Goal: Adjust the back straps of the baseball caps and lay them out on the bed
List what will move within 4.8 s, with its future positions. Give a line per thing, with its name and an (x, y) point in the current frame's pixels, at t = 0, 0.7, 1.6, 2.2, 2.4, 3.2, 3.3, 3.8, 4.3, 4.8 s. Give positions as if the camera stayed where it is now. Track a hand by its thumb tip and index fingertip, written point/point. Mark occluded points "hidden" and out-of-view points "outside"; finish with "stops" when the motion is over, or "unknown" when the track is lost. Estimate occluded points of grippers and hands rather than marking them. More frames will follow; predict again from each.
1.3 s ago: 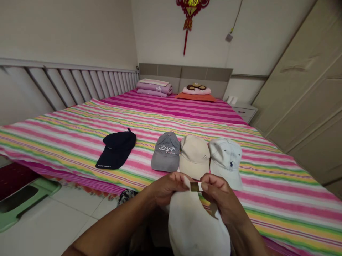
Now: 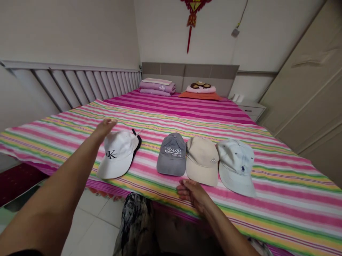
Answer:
white CK baseball cap: (118, 153) (129, 150) (152, 148) (152, 151) stops
black baseball cap: (138, 143) hidden (168, 146) stops
gray Always baseball cap: (173, 154) (171, 152) (207, 166) (200, 215) (204, 227) (205, 245) (205, 245) (206, 244) (202, 243) (200, 241)
left hand: (122, 124)/(115, 123) (120, 157)/(119, 157) (153, 153)/(158, 158) (184, 199)/(197, 187) (191, 190)/(202, 186) (207, 202)/(203, 197) (207, 203)/(203, 197) (207, 200)/(204, 199) (207, 200)/(201, 197) (203, 202)/(199, 198)
right hand: (181, 178)/(182, 182) (180, 167)/(184, 171) (220, 195)/(214, 187) (219, 185)/(205, 179) (209, 188)/(207, 185) (215, 206)/(207, 198) (215, 205)/(207, 197) (212, 198)/(209, 206) (211, 197)/(207, 201) (216, 203)/(212, 207)

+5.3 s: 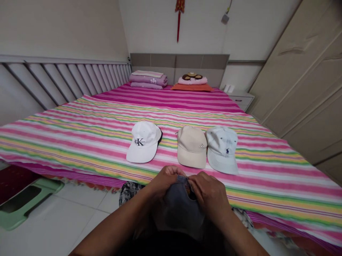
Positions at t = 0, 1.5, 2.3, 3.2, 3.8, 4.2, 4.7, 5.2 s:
gray Always baseball cap: (182, 207) (140, 133) (140, 141) stops
beige baseball cap: (192, 146) (192, 146) (192, 146) (194, 176) (206, 215) (208, 221) (200, 218) (200, 212)
left hand: (187, 178)/(184, 177) (129, 100)/(128, 104) (173, 162)/(172, 158) (174, 155)/(178, 150) (189, 182)/(192, 175) (199, 184)/(197, 180) (198, 183)/(196, 184) (197, 182)/(195, 183)
right hand: (191, 180)/(188, 182) (165, 110)/(166, 114) (200, 163)/(201, 165) (213, 201)/(205, 189) (207, 179)/(209, 180) (214, 181)/(212, 185) (204, 180)/(206, 188) (202, 179)/(204, 187)

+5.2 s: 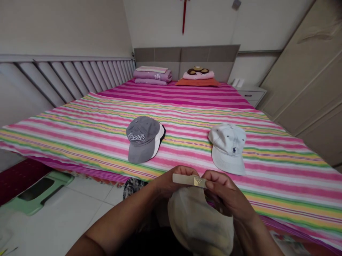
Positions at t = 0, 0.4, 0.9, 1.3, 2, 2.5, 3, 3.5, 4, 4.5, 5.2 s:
beige baseball cap: (200, 217) (200, 216) (181, 197) (163, 186) (141, 140) (143, 138) stops
light blue polo baseball cap: (228, 146) (228, 146) (228, 146) (228, 146) (228, 146) (228, 146) (228, 146) (220, 142) (196, 159) (207, 200) (207, 221)
left hand: (199, 183)/(197, 184) (195, 180)/(190, 178) (171, 156)/(170, 158) (144, 160)/(148, 158) (125, 119)/(126, 124) unknown
right hand: (205, 181)/(207, 188) (205, 175)/(209, 186) (203, 175)/(198, 174) (189, 156)/(189, 157) (161, 120)/(159, 122) (155, 134)/(155, 140) (228, 150)/(227, 150) (232, 155)/(235, 159) (214, 178)/(206, 167) (231, 185)/(225, 176) (224, 190)/(211, 178)

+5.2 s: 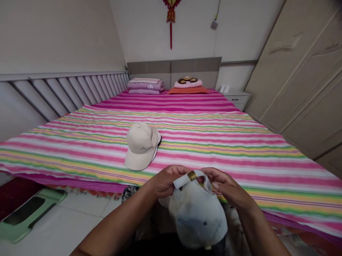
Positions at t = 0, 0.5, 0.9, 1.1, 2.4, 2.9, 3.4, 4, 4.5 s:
light blue polo baseball cap: (198, 212) (200, 218) (199, 216) (197, 212) (131, 144) (132, 143) (138, 142) (140, 141) (142, 141)
left hand: (189, 178)/(195, 177) (195, 184)/(193, 183) (191, 177)/(191, 180) (189, 175)/(189, 174) (127, 114)/(128, 113) (117, 132)/(124, 135) (125, 124)/(130, 128) (135, 137)/(137, 137) (129, 141)/(136, 146)
right hand: (211, 183)/(201, 175) (201, 180)/(203, 186) (199, 175)/(203, 182) (200, 170)/(206, 178) (148, 119)/(147, 123) (149, 130)/(149, 134) (157, 127)/(156, 128) (143, 145)/(145, 134) (150, 150)/(151, 149)

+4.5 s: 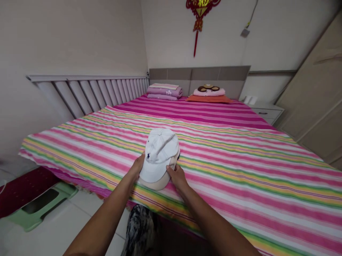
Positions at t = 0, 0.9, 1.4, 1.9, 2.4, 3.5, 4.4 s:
left hand: (146, 151)/(152, 157) (145, 174)/(139, 167) (154, 182)/(144, 169) (156, 199)/(148, 181) (186, 241)/(190, 241) (186, 182)/(183, 206) (144, 178)/(142, 179)
right hand: (167, 165)/(168, 163) (167, 180)/(168, 170) (158, 202)/(160, 181) (172, 221)/(167, 209) (191, 254)/outside outside/(300, 235) (195, 232)/(202, 242)

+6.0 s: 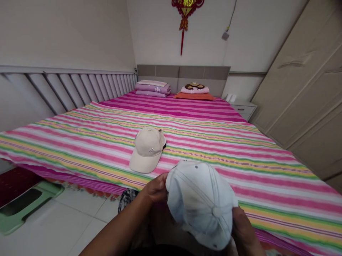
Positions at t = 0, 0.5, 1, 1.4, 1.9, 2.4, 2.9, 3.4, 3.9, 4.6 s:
light blue polo baseball cap: (201, 203) (200, 210) (194, 223) (195, 224) (195, 223) (197, 224) (197, 222) (196, 222) (195, 222) (207, 220)
left hand: (168, 184)/(173, 182) (170, 189)/(176, 187) (182, 195)/(186, 187) (190, 184)/(191, 184) (194, 179)/(198, 178) (195, 187)/(198, 172) (195, 182)/(198, 174) (199, 180)/(204, 171) (205, 184)/(212, 171) (226, 186)/(237, 168)

